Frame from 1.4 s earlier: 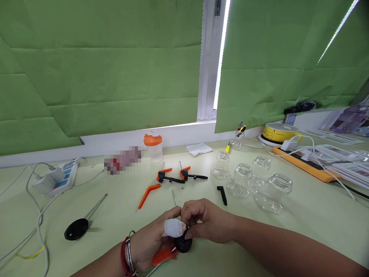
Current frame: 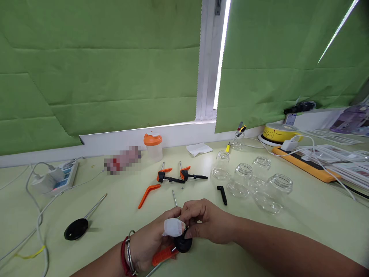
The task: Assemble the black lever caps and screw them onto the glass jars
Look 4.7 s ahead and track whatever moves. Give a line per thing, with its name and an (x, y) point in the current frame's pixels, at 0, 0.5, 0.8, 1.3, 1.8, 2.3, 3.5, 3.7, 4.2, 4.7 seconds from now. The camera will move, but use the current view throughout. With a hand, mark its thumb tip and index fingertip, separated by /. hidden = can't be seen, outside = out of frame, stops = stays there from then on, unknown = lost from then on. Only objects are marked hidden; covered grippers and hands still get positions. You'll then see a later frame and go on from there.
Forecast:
right hand: (185, 243)/(177, 230) (185, 242)/(187, 229) (185, 242)/(179, 230) (184, 242)/(187, 228) (185, 242)/(179, 232) (184, 242)/(187, 229) (185, 241)/(183, 233) (184, 241)/(184, 229) (186, 241)/(182, 232) (184, 241)/(187, 226)

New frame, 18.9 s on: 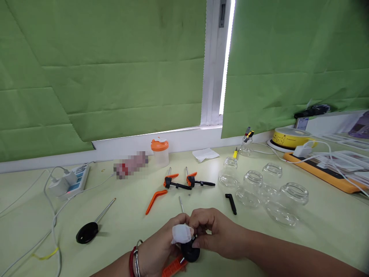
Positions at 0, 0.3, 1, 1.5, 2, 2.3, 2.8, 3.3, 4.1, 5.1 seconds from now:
black lever cap with orange trigger and metal tube: (190, 252) (190, 252) (190, 251) (190, 249) (190, 246) (190, 246) (191, 246) (190, 247) (190, 248) (189, 238)
left hand: (196, 231)/(192, 231) (196, 233)/(192, 231) (197, 230)/(193, 230) (194, 228)/(192, 230) (190, 222)/(189, 230) (193, 221)/(189, 228) (193, 223)/(189, 227) (193, 224)/(189, 229) (194, 224)/(192, 228) (206, 266)/(199, 220)
right hand: (195, 248)/(190, 240) (195, 248)/(193, 240) (195, 249)/(194, 237) (196, 247)/(195, 235) (195, 243)/(192, 232) (196, 242)/(191, 233) (195, 242)/(193, 233) (195, 242)/(193, 234) (195, 243)/(194, 235) (195, 246)/(191, 244)

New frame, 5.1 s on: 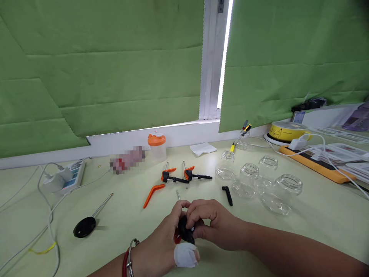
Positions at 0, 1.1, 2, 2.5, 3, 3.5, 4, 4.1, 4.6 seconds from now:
black lever cap with orange trigger and metal tube: (184, 230) (182, 230) (182, 229) (183, 229) (182, 224) (183, 223) stops
left hand: (201, 257)/(195, 213) (202, 269)/(193, 213) (204, 269)/(194, 214) (204, 268)/(194, 214) (204, 267)/(188, 204) (197, 257)/(186, 199) (194, 249)/(188, 199) stops
right hand: (191, 238)/(187, 236) (189, 241)/(193, 243) (190, 238)/(195, 239) (190, 236)/(199, 242) (191, 234)/(198, 239) (186, 228)/(193, 239) (188, 222)/(186, 240) (188, 222)/(186, 240) (187, 227)/(185, 241)

